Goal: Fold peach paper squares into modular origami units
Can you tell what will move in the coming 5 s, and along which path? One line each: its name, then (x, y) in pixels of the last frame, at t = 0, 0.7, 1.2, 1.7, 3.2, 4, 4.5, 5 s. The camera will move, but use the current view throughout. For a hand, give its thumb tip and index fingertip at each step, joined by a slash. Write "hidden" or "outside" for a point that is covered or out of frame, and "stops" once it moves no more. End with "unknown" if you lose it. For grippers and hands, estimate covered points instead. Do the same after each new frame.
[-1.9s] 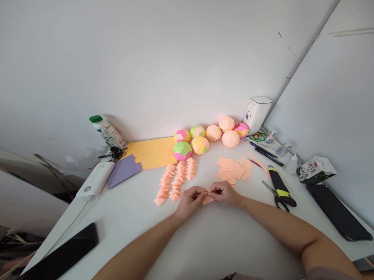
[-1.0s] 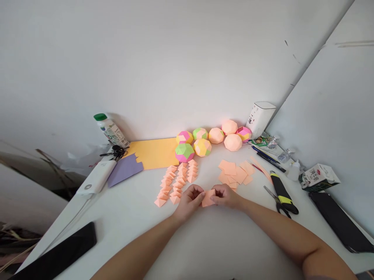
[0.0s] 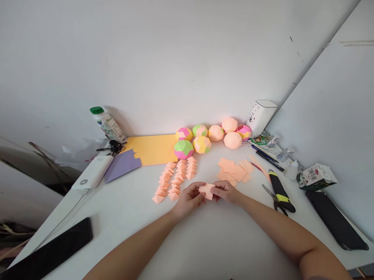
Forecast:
folded peach paper piece: (207, 191) (207, 194) (207, 194) (207, 194) (205, 195) (207, 197) stops
left hand: (206, 192)/(205, 186) (205, 192)/(207, 187) (206, 192)/(207, 188) (206, 192)/(206, 187) (206, 193)/(205, 197) stops
right hand: (211, 190)/(213, 197) (210, 191)/(209, 186) (210, 191)/(208, 188) (210, 192)/(207, 188) (207, 194)/(207, 196) (208, 194)/(209, 198) stops

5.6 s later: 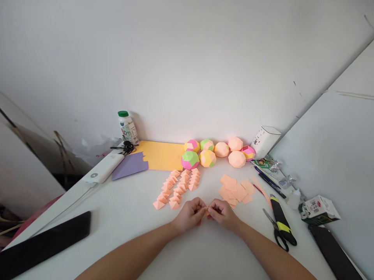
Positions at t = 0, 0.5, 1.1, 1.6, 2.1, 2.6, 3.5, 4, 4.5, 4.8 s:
folded peach paper piece: (207, 212) (208, 207) (207, 205) (203, 201) (208, 235) (211, 244) stops
left hand: (208, 207)/(204, 212) (208, 204)/(198, 209) (206, 198)/(211, 211) (201, 194)/(197, 207) (209, 220)/(211, 238) (210, 229)/(212, 243) (211, 232)/(212, 245) (212, 231)/(213, 246) stops
right hand: (208, 209)/(210, 213) (210, 206)/(212, 212) (213, 209)/(208, 208) (212, 211)/(222, 216) (215, 245)/(225, 231) (213, 254)/(225, 238) (210, 255)/(224, 239) (209, 256)/(224, 239) (206, 258)/(215, 252) (207, 257)/(217, 249)

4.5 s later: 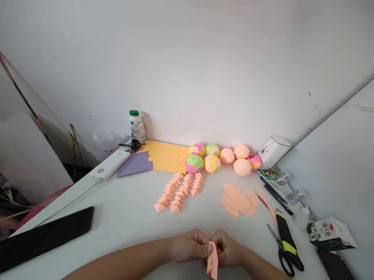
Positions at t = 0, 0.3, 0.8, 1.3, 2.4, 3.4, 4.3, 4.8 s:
folded peach paper piece: (213, 260) (213, 259) (206, 213) (205, 216) (207, 216) (207, 216) (206, 214) (208, 219)
left hand: (212, 246)/(212, 264) (212, 245)/(212, 264) (205, 203)/(206, 219) (206, 205)/(206, 221) (209, 212)/(203, 222) (206, 208)/(208, 216) (207, 211)/(203, 210) (210, 212)/(205, 217)
right hand: (204, 273)/(214, 267) (205, 273)/(216, 264) (211, 228)/(210, 218) (209, 224)/(205, 220) (210, 223)/(208, 218) (209, 222)/(206, 215) (210, 219)/(206, 212) (212, 218)/(209, 217)

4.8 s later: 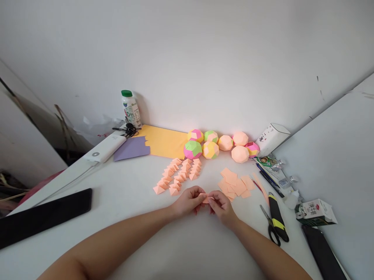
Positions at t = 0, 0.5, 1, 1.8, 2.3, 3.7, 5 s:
left hand: (208, 194)/(203, 198) (206, 189)/(200, 195) (208, 193)/(202, 198) (206, 196)/(208, 201) (206, 195)/(208, 199) (212, 202)/(202, 205) (208, 193)/(204, 200)
right hand: (210, 199)/(208, 199) (210, 207)/(206, 204) (210, 205)/(201, 204) (206, 199)/(208, 202) (207, 198)/(211, 202) (209, 205)/(213, 207) (209, 201)/(211, 201)

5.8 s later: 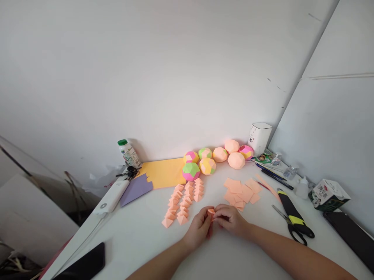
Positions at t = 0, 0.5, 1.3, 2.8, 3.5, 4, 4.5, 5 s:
left hand: (214, 212)/(216, 212) (218, 219)/(220, 216) (217, 221)/(217, 211) (218, 217)/(210, 221) (217, 215)/(210, 220) (214, 212)/(216, 217) (215, 219)/(218, 213) (217, 220)/(217, 211)
right hand: (215, 219)/(212, 221) (215, 216)/(217, 215) (216, 221)/(219, 222) (215, 216)/(220, 220) (219, 223)/(218, 221) (215, 222)/(214, 223) (215, 221)/(216, 224) (215, 218)/(216, 221)

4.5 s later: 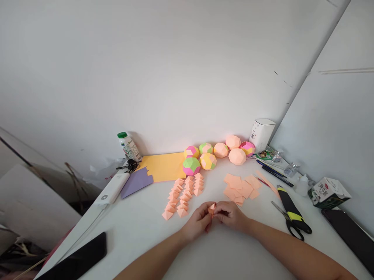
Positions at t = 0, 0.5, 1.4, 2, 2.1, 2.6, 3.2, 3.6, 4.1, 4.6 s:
left hand: (215, 213)/(218, 207) (217, 215)/(217, 205) (215, 217)/(218, 207) (216, 215)/(218, 207) (216, 215)/(218, 207) (214, 216)/(215, 205) (214, 211)/(213, 203) (212, 205)/(213, 203) (211, 201)/(213, 206) (210, 201)/(211, 210)
right hand: (215, 215)/(216, 218) (215, 213)/(216, 215) (216, 216)/(216, 206) (218, 217)/(216, 211) (219, 217)/(216, 211) (216, 215)/(216, 211) (217, 215)/(215, 211) (219, 213)/(212, 208) (218, 206)/(213, 207) (215, 205)/(216, 207)

